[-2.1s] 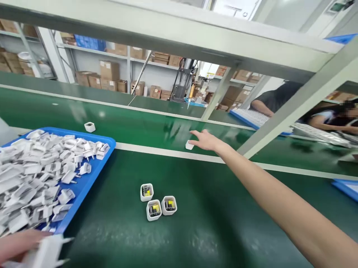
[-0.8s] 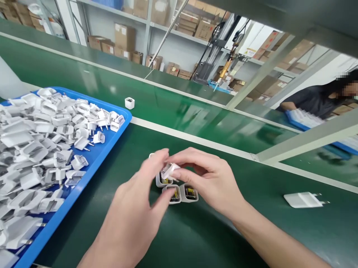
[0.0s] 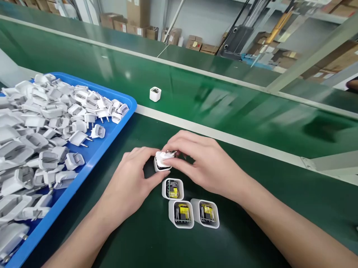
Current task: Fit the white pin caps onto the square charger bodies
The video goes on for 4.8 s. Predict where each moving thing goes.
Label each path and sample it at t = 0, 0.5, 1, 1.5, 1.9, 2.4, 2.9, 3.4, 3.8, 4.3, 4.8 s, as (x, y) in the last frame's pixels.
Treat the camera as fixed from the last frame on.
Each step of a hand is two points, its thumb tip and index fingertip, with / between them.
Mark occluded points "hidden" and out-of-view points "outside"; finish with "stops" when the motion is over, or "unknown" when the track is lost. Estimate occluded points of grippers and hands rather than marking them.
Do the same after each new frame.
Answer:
white square charger body: (161, 165) (161, 165) (160, 163) (158, 166) (157, 167) (160, 163) (264, 188) hidden hidden hidden outside
white square charger body: (155, 94) (155, 94) (155, 94) (155, 94) (155, 94) (155, 94) (155, 94) (259, 124) (107, 199) (94, 186) (141, 174)
white two-pin cap: (165, 157) (160, 164) (157, 163) (159, 172) (155, 174) (158, 165) (286, 190) hidden hidden hidden outside
white two-pin cap: hidden hidden hidden hidden hidden hidden hidden hidden hidden (89, 126) (183, 137)
left hand: (165, 169)/(165, 159) (164, 170)/(164, 160) (163, 168)/(163, 161) (166, 171)/(161, 159) (166, 166)/(164, 157) (166, 164)/(164, 158) (158, 159)/(155, 142) (155, 163)/(160, 152) (164, 168)/(161, 138) (158, 167)/(159, 152) (159, 167)/(156, 155)
right hand: (164, 158)/(163, 158) (163, 161)/(161, 164) (165, 157)/(163, 167) (163, 159)/(163, 164) (160, 164)/(163, 165) (160, 165)/(165, 166) (278, 184)/(294, 192) (226, 119)/(230, 117) (169, 167)/(158, 148) (94, 134)/(88, 126) (169, 146)/(179, 135)

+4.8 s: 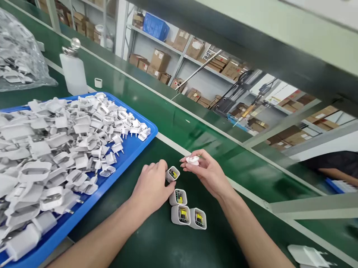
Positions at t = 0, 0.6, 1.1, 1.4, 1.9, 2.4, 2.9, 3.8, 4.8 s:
white square charger body: (173, 174) (161, 178) (166, 179) (167, 179) (167, 179) (213, 194) hidden hidden outside
white square charger body: (178, 197) (178, 197) (178, 197) (178, 197) (178, 197) (178, 197) (178, 197) hidden (174, 186)
white two-pin cap: (193, 160) (174, 173) (172, 174) (173, 175) (173, 176) (221, 192) hidden hidden outside
white two-pin cap: hidden hidden hidden hidden hidden hidden hidden (134, 116) (204, 181)
left hand: (169, 178)/(168, 169) (171, 184)/(170, 176) (173, 182)/(169, 177) (173, 181)/(169, 178) (172, 180)/(169, 179) (168, 183)/(169, 171) (187, 195)/(183, 179) unknown
right hand: (185, 163)/(190, 159) (178, 172)/(178, 172) (174, 171)/(176, 174) (175, 172)/(176, 175) (174, 173)/(175, 179) (220, 194)/(224, 197) (213, 173)/(209, 172) (144, 118)/(148, 121) (184, 181)/(186, 182)

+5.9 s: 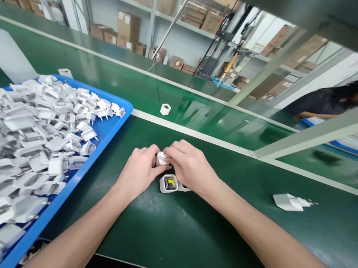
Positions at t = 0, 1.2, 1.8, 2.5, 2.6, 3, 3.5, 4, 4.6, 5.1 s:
white square charger body: (161, 162) hidden hidden hidden hidden (278, 190) (278, 190) (278, 190) (278, 190) hidden
white square charger body: (165, 109) (168, 131) (166, 142) (164, 153) (164, 153) (165, 154) (167, 156) (165, 159) (204, 162) (271, 184)
white square charger body: (65, 73) (65, 73) (65, 73) (65, 73) (65, 73) (65, 73) (65, 73) (65, 73) (65, 73) (174, 109)
white two-pin cap: (163, 156) hidden hidden (290, 187) (290, 187) (290, 187) (290, 187) (290, 187) hidden hidden
white two-pin cap: hidden hidden (51, 122) (151, 145) (153, 146) (152, 142) (157, 137) (159, 135) (217, 165) hidden
left hand: (167, 164)/(157, 163) (160, 152)/(150, 130) (161, 150)/(160, 136) (162, 155)/(163, 149) (162, 154)/(163, 150) (161, 153)/(164, 149) (161, 153)/(164, 149) (161, 154)/(164, 150) (158, 156)/(159, 145) (166, 156)/(167, 149)
right hand: (172, 155)/(167, 162) (165, 130)/(162, 129) (87, 134)/(82, 131) (163, 147)/(161, 147) (162, 148)/(163, 149) (165, 145)/(163, 149) (166, 143)/(165, 149) (166, 143)/(165, 151) (209, 160)/(212, 162) (173, 112)/(175, 107)

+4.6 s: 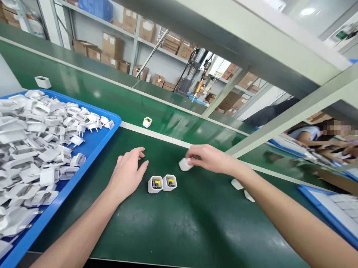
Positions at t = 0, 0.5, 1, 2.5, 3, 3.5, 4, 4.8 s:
white square charger body: (185, 165) (234, 176) (234, 176) (234, 176) (234, 176) hidden hidden hidden
white square charger body: (147, 122) (157, 121) hidden (145, 161) (145, 162) (144, 161) (195, 168) hidden
white square charger body: (42, 82) (42, 82) (42, 82) (42, 82) (42, 82) (42, 82) (42, 82) (127, 119)
white two-pin cap: (190, 161) hidden hidden (223, 164) hidden hidden hidden hidden
white two-pin cap: hidden hidden hidden (147, 149) (148, 150) (148, 155) (201, 165) hidden
left hand: (145, 161)/(145, 151) (152, 159)/(152, 154) (147, 161)/(145, 146) (153, 163)/(148, 158) (152, 165)/(147, 159) (152, 164)/(147, 160) (151, 159)/(151, 153) (145, 151)/(136, 135)
right hand: (186, 160)/(188, 161) (156, 123)/(157, 119) (143, 146)/(152, 155) (152, 153)/(150, 154) (150, 156)/(151, 158) (153, 156)/(154, 163) (195, 158)/(198, 156) (141, 129)/(139, 128)

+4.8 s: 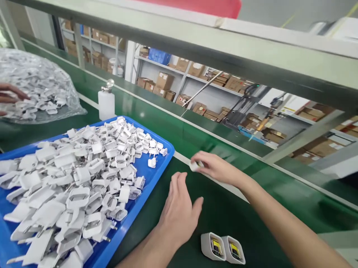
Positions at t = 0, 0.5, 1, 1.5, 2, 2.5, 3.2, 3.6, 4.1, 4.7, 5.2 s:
white square charger body: (195, 165) (209, 213) (201, 210) (202, 214) (201, 211) (204, 207) (201, 207) (200, 208) (199, 209) outside outside
white two-pin cap: (163, 152) (159, 150) (203, 186) (204, 206) (204, 208) (213, 199) (207, 206) (206, 207) (205, 209) outside outside
left hand: (201, 200)/(190, 176) (212, 215)/(205, 189) (199, 211)/(202, 203) (200, 213)/(202, 206) (200, 213)/(202, 206) (200, 211)/(203, 207) (200, 212)/(202, 205) (200, 212)/(203, 206) (200, 213)/(202, 207) (213, 230)/(208, 214) outside/(215, 241)
right hand: (193, 169)/(190, 166) (159, 158)/(159, 156) (202, 185)/(199, 185) (208, 205)/(204, 205) (209, 206)/(204, 208) (211, 198)/(207, 195) (208, 206)/(208, 207) (208, 205)/(205, 207) (208, 206)/(207, 213) (286, 238)/(280, 230) (167, 162)/(166, 156)

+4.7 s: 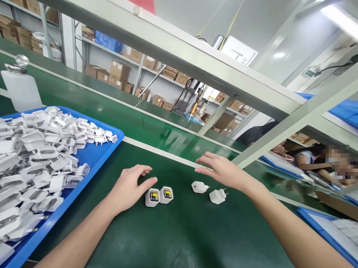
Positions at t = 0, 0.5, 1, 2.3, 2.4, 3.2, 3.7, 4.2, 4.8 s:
white square charger body: (153, 197) (154, 189) (149, 180) (149, 179) (149, 179) (190, 173) stops
white square charger body: (166, 195) (166, 195) (166, 195) (166, 195) (166, 195) (164, 194) (158, 184) (153, 176) (152, 179)
white two-pin cap: (113, 138) (114, 135) (123, 128) (152, 177) (152, 177) (178, 174) (196, 171) stops
white two-pin cap: hidden hidden hidden hidden hidden hidden (99, 134) (127, 131) (159, 160)
left hand: (153, 180)/(152, 172) (161, 202)/(156, 187) (155, 185)/(151, 179) (154, 185)/(150, 183) (154, 186)/(150, 182) (160, 202)/(164, 187) (162, 194)/(166, 193) (146, 182)/(152, 173) (149, 182)/(155, 176)
right hand: (194, 168)/(194, 166) (114, 140)/(114, 135) (122, 134)/(120, 131) (153, 177)/(155, 180) (152, 179)/(154, 179) (183, 166)/(185, 166) (99, 139)/(99, 135) (121, 137)/(118, 132) (159, 160)/(158, 155)

